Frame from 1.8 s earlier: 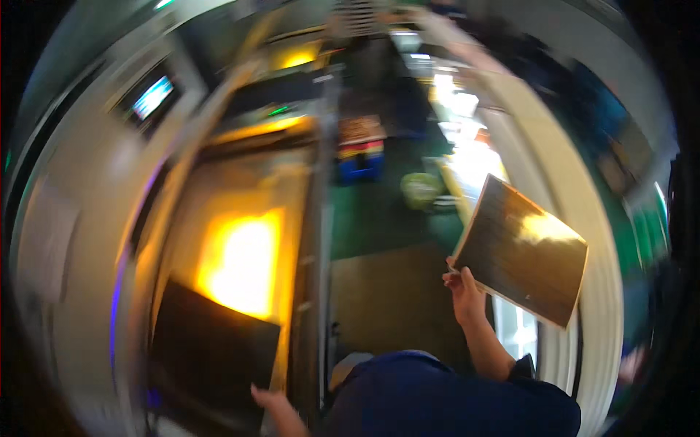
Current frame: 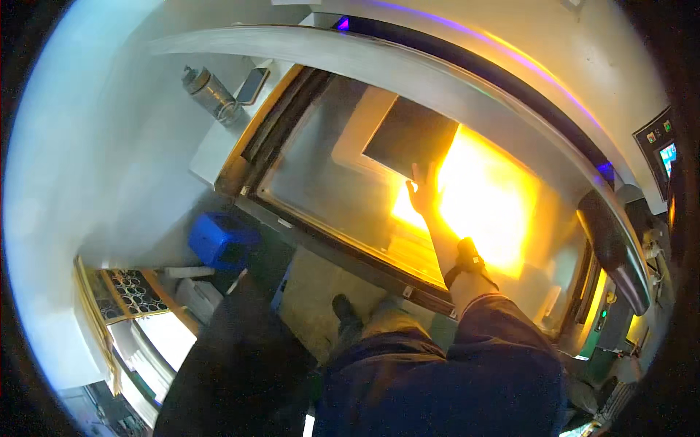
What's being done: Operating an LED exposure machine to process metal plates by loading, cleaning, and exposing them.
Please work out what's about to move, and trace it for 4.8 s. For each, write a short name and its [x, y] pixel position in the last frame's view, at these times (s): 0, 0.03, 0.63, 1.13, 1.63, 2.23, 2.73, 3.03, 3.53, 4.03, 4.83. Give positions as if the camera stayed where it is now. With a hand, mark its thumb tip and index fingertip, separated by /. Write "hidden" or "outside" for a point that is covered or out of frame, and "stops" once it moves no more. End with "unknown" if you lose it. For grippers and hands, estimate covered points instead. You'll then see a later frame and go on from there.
large glossy black sheet: [241, 366] [241, 366] [293, 342] [287, 338] [322, 328] [244, 312] [188, 311] [220, 315] [282, 299] [301, 298] [293, 254]
exposure frame lid with black handle: [459, 93] [459, 93] [461, 61] [462, 175] [438, 178] [425, 206] stops
left hand: outside outside [263, 366]/[260, 355] [273, 356]/[277, 346] [290, 350]/[290, 343] [183, 333]/[183, 327] [127, 338]/[127, 334] [137, 338]/[135, 329] [204, 283]/[206, 279] [211, 270]/[213, 269] [263, 275]/[269, 274]
right hand: [408, 182]/[416, 164] [408, 181]/[417, 163] [614, 234]/[655, 250] [419, 323]/[443, 318] [400, 324]/[413, 319] [343, 327]/[354, 321] [269, 295]/[272, 291] [298, 279]/[307, 275] [376, 262]/[384, 253] [386, 246]/[396, 234] [334, 233]/[346, 218]

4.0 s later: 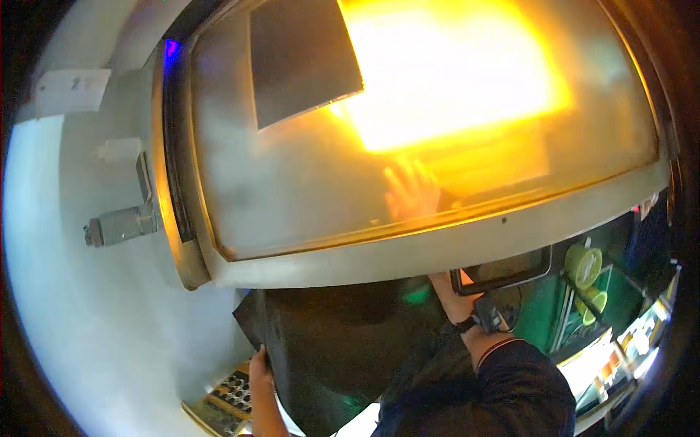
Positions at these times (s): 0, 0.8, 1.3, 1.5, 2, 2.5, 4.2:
large glossy black sheet: [339, 333] [315, 281] [324, 211] [325, 203] [318, 183] stops
yellow squeegee: hidden hidden hidden hidden hidden [490, 320] [431, 190]
left hand: [262, 347]/[265, 343] [305, 318]/[312, 311] [309, 247]/[318, 237] [302, 224]/[310, 213] [340, 277]/[348, 271] [429, 366]/[437, 329] [315, 236]/[336, 206]
right hand: [385, 202]/[384, 179] [330, 227]/[325, 203] [438, 307]/[445, 283] [498, 256]/[511, 235] [517, 216]/[520, 206] [547, 323]/[535, 307] [525, 163]/[515, 133]

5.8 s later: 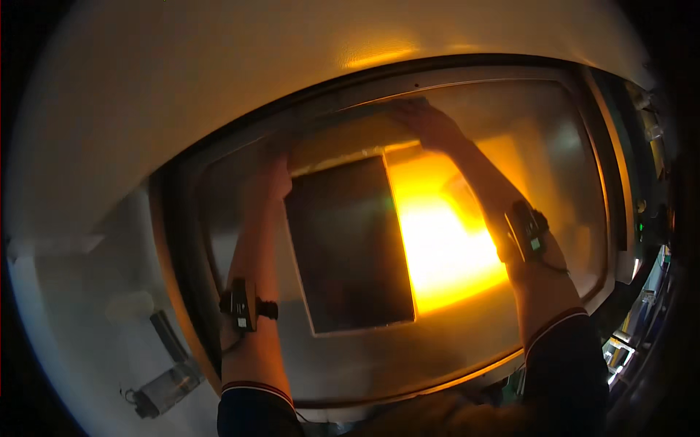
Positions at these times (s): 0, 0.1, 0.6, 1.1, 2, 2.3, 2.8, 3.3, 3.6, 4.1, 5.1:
dark copper-edged metal plate: [348, 245] [348, 245] [348, 245] [348, 245] [348, 245] [348, 245] [348, 245] [348, 296] [347, 326] [448, 433] outside
yellow squeegee: [345, 137] [330, 132] [401, 355] [461, 340] [484, 306] stops
exposure frame lid with black handle: [405, 235] [405, 235] [405, 235] [405, 235] [382, 184] [391, 208] [422, 342] outside hidden hidden hidden
left hand: [275, 180]/[281, 159] [262, 160]/[269, 139] [343, 368]/[354, 351] [430, 391]/[429, 372] [382, 429]/[368, 417] outside/[322, 434] [337, 398]/[320, 378] [323, 339]/[268, 328] [286, 351]/[259, 335] [365, 418]/[368, 410] outside
right hand: [414, 139]/[385, 120] [401, 124]/[372, 104] [462, 344]/[446, 331] [517, 322]/[507, 320] [467, 324]/[475, 312] [460, 352]/[479, 339] [496, 436]/[522, 420] unknown

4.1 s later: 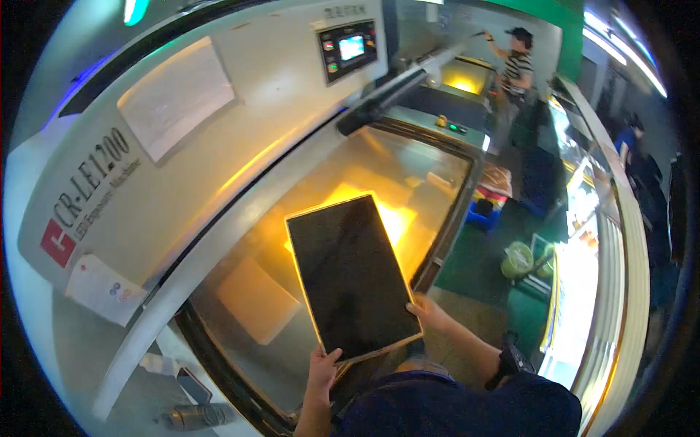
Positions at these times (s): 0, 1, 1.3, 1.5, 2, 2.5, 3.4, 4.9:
dark copper-edged metal plate: [352, 279] [576, 418] stops
left hand: [339, 348]/[336, 339] [458, 402]/[459, 391] [440, 384]/[441, 369] [413, 353]/[412, 339] [361, 321]/[362, 315] [368, 317]/[370, 314] [464, 365]/[459, 360] [516, 374]/[510, 378]
right hand: [405, 306]/[404, 298] [533, 423]/[524, 417] [499, 406]/[491, 404] [489, 400]/[482, 398] [452, 326]/[450, 320] [404, 277]/[398, 278] [448, 343]/[444, 351] [518, 424]/[517, 421]

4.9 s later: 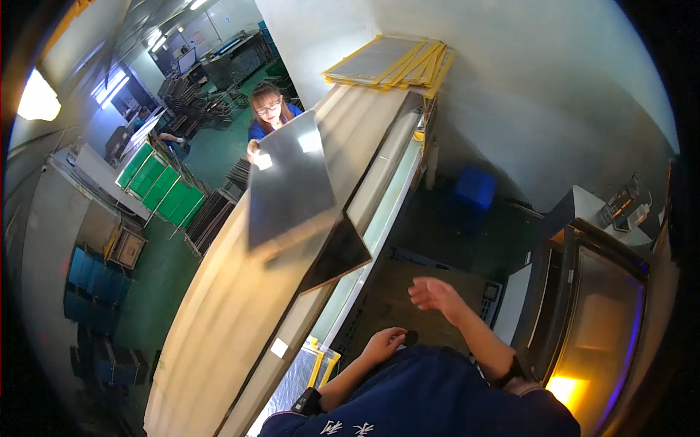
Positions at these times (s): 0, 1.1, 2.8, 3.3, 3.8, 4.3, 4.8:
dark copper-edged metal plate: [290, 186] [583, 330] [609, 344] stops
yellow squeegee: [497, 422] [497, 422] [497, 422] [497, 422] [486, 423] [503, 409] [573, 351]
left hand: [404, 338]/[406, 332] [546, 318]/[547, 316] [556, 373]/[574, 367] [557, 365]/[576, 360] [557, 366]/[575, 363] [545, 383]/[552, 384] [579, 307]/[584, 323]
right hand: [430, 282]/[416, 282] [555, 371]/[555, 368] [489, 394]/[484, 405] [480, 399]/[482, 393] [445, 436]/outside outside [554, 387]/[567, 377]

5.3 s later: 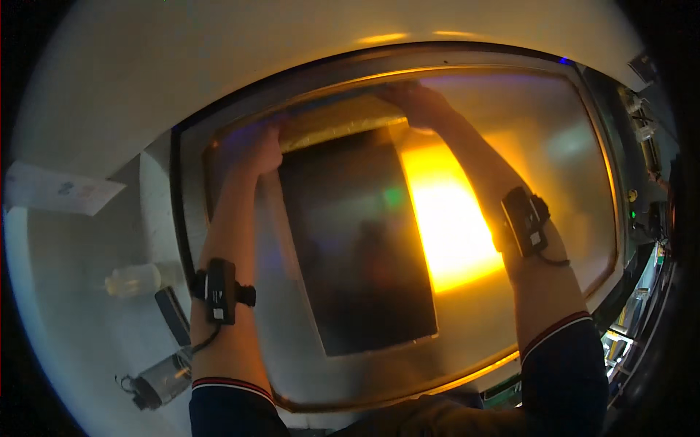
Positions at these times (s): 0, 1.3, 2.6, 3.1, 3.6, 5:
yellow squeegee: [334, 115] [340, 113] [442, 326] [462, 327] [367, 322] [496, 354]
left hand: [272, 148]/[288, 124] [271, 148]/[284, 121] [391, 396]/[392, 361] [405, 389]/[409, 358] [293, 343]/[306, 312] [454, 374]/[457, 351]
right hand: [415, 112]/[382, 94] [410, 115]/[378, 92] [613, 226]/[627, 218] [610, 222]/[617, 215] [500, 375]/[519, 359] [542, 305]/[533, 302]

